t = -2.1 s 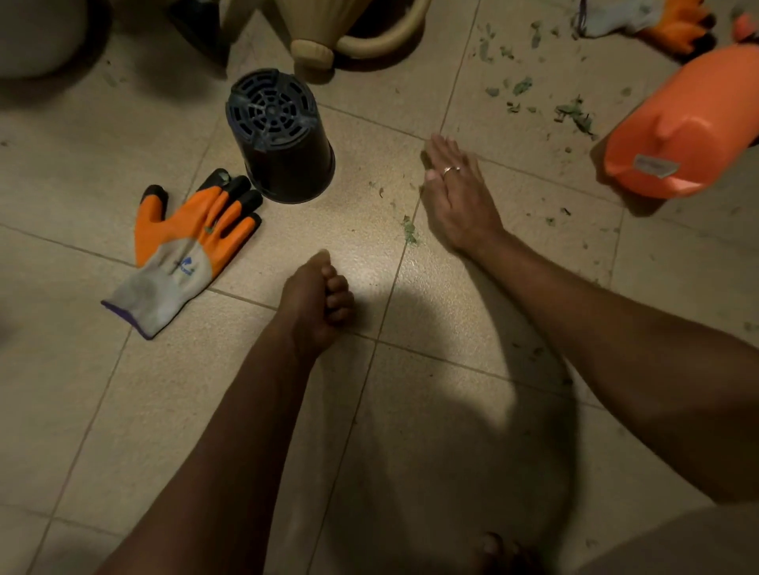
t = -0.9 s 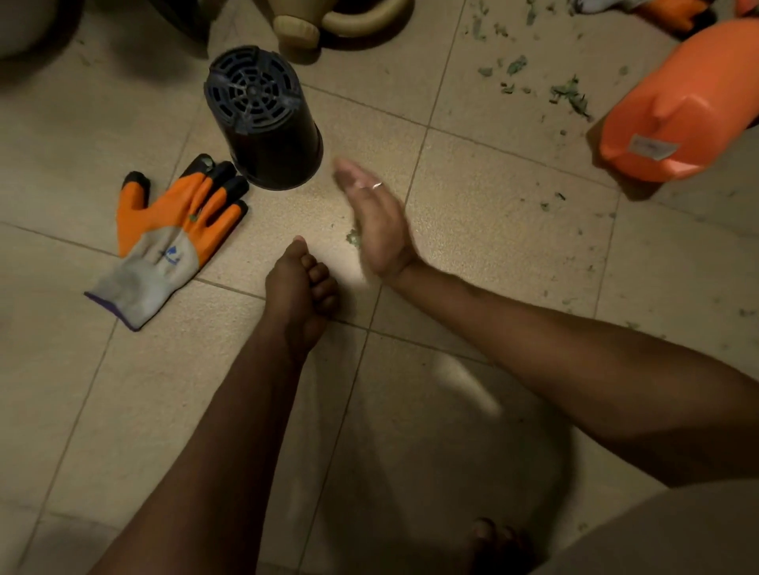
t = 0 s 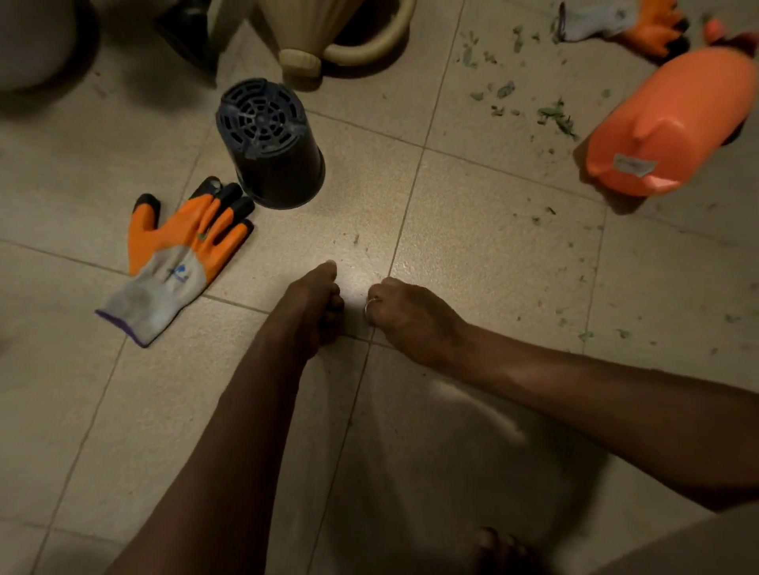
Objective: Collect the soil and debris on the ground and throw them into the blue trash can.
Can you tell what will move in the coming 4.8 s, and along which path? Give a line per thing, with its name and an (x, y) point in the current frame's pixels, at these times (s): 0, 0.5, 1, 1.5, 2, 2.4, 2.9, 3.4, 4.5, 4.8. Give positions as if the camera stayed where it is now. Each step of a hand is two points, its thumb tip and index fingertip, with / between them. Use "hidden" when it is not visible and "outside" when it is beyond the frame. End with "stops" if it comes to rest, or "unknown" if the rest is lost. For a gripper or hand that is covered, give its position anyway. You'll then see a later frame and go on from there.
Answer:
green leaf bits: hidden hidden hidden (551, 335) (564, 311) (546, 277) (524, 235) (505, 286) (476, 258) (466, 249)
left hand: (333, 264)/(341, 290) (418, 269)/(453, 287) (509, 294)/(512, 323) (493, 269)/(480, 316) (501, 276)/(481, 313) (497, 271)/(481, 311) (495, 271)/(492, 306) (495, 272)/(491, 307) (385, 229)/(404, 260) (297, 211)/(314, 249)
right hand: (389, 320)/(381, 326) (434, 301)/(426, 303) (586, 353)/(567, 331) (633, 328)/(649, 315) (612, 328)/(637, 306) (562, 281)/(585, 273) (554, 200)/(540, 183) (522, 227)/(501, 210) (461, 225)/(453, 206) (394, 324)/(375, 294)

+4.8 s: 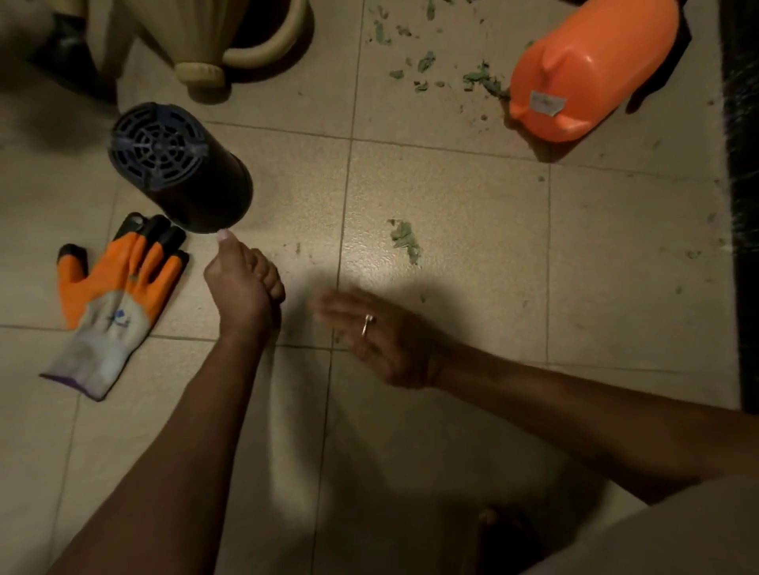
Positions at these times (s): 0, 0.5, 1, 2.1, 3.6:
green leaf bits: (406, 239) (403, 234) hidden (326, 227) hidden
left hand: (225, 233)/(249, 270) (237, 231)/(269, 273) (238, 231)/(263, 271) (237, 228)/(270, 270) (328, 236)/(352, 233)
right hand: (346, 330)/(322, 303) (344, 270)/(328, 232) (384, 207)/(389, 176) (342, 184)/(332, 167) (320, 256)/(314, 251)

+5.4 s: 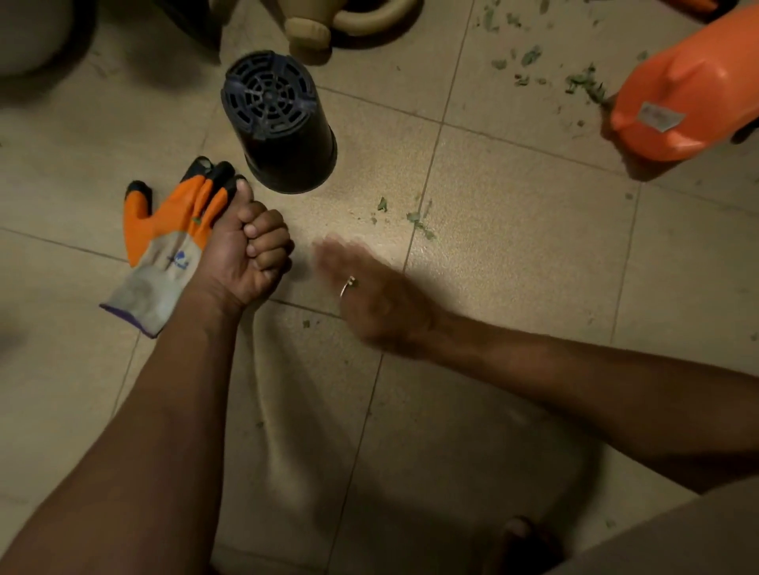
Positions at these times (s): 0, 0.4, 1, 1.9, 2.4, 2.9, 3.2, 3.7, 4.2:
green leaf bits: (415, 221) (415, 221) (415, 221) (415, 221) (415, 221) (390, 226) (377, 230) (357, 234) hidden
left hand: (253, 187)/(249, 222) (247, 183)/(247, 219) (296, 179)/(302, 216) (334, 210)/(321, 239) (337, 205)/(335, 238) (346, 235)/(347, 247) (336, 201)/(330, 224) (350, 200)/(369, 219) (345, 195)/(386, 221)

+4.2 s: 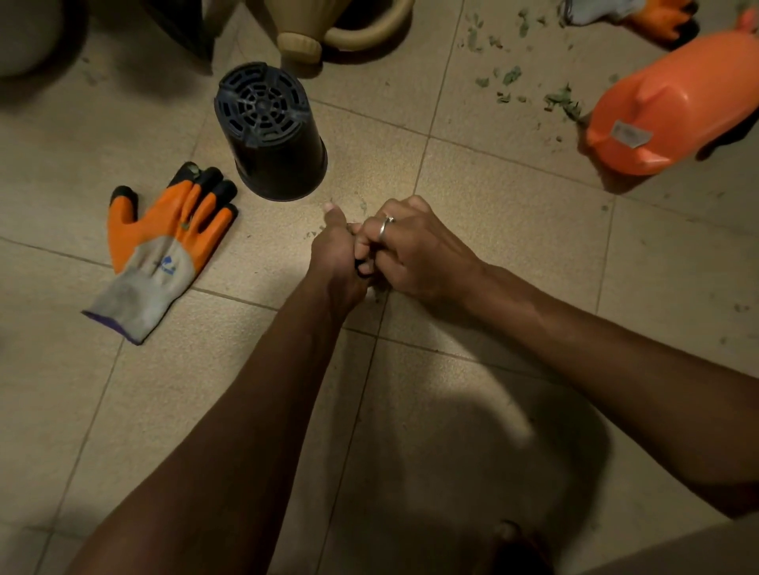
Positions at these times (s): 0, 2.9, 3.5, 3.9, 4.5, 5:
pile of green leaf debris: (536, 90) outside outside outside hidden hidden
left hand: (332, 205)/(373, 231) (448, 68)/(463, 73) (443, 54)/(457, 61) (424, 45)/(441, 50) (420, 76)/(437, 80) (407, 73)/(421, 81)
right hand: (376, 248)/(363, 255) (511, 43)/(521, 38) (556, 32)/(552, 44) outside (466, 61)/(444, 70) (469, 30)/(475, 26)

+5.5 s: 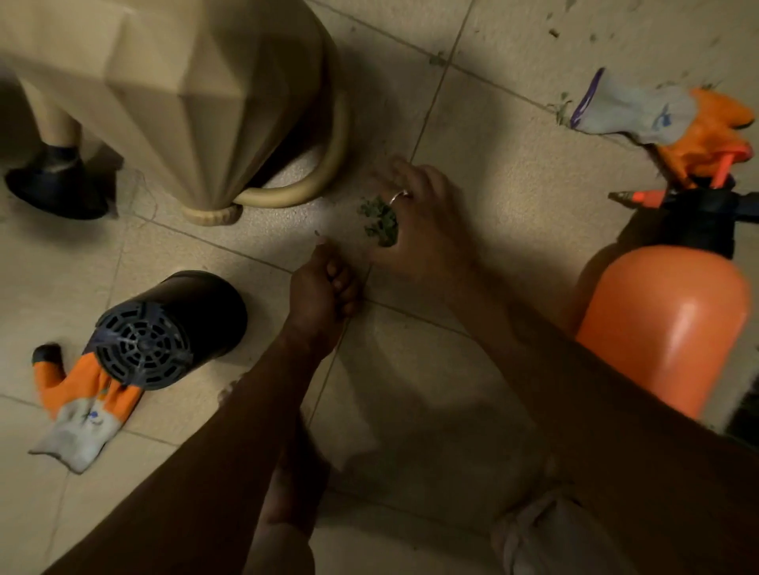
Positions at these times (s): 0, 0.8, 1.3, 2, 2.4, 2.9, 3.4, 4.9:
pile of green leaf debris: (379, 221) (367, 275) (408, 252) (408, 252) (408, 241) (417, 228) (373, 197) hidden
left hand: (323, 240)/(332, 272) (356, 279)/(375, 286) (355, 288)/(388, 287) (327, 280)/(322, 298) (300, 276)/(295, 297) (303, 272)/(300, 293) (321, 257)/(320, 279) (293, 256)/(294, 281)
right hand: (367, 247)/(371, 174) (380, 286)/(367, 278) (360, 314)/(345, 307) (362, 357)/(348, 328) (371, 296)/(354, 265) (362, 266)/(344, 228) (394, 186)/(417, 156) (376, 248)/(365, 239)

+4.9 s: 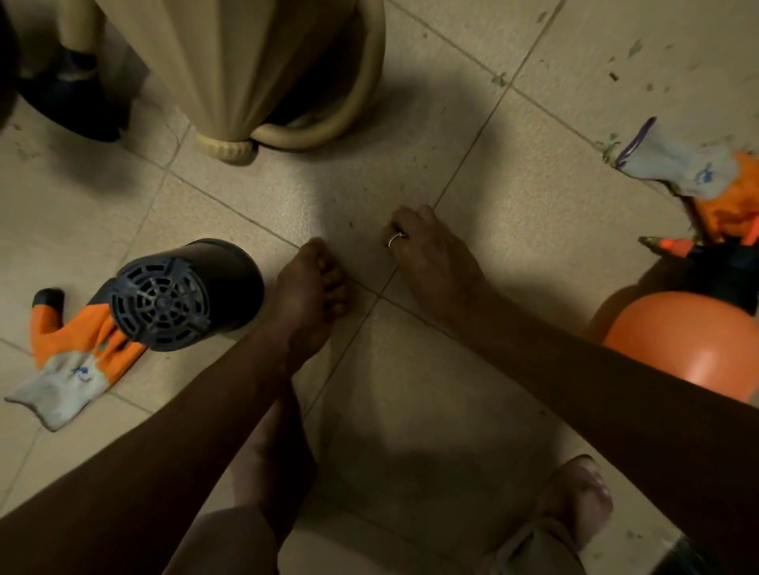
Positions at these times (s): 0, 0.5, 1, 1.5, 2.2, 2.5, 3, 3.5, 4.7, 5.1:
pile of green leaf debris: hidden (386, 303) hidden hidden hidden hidden (374, 211) hidden hidden hidden
left hand: (324, 242)/(323, 267) (350, 276)/(363, 297) (372, 282)/(371, 296) (326, 284)/(320, 296) (304, 276)/(298, 293) (302, 275)/(298, 296) (304, 273)/(303, 305) (301, 273)/(308, 311) (300, 273)/(309, 298) (307, 276)/(308, 293)
right hand: (407, 250)/(397, 239) (406, 295)/(396, 284) (379, 322)/(360, 302) (363, 373)/(343, 353) (400, 255)/(398, 213) (405, 219)/(430, 186) (408, 240)/(437, 209) (359, 185)/(344, 157) (376, 253)/(368, 241) (389, 295)/(379, 295)

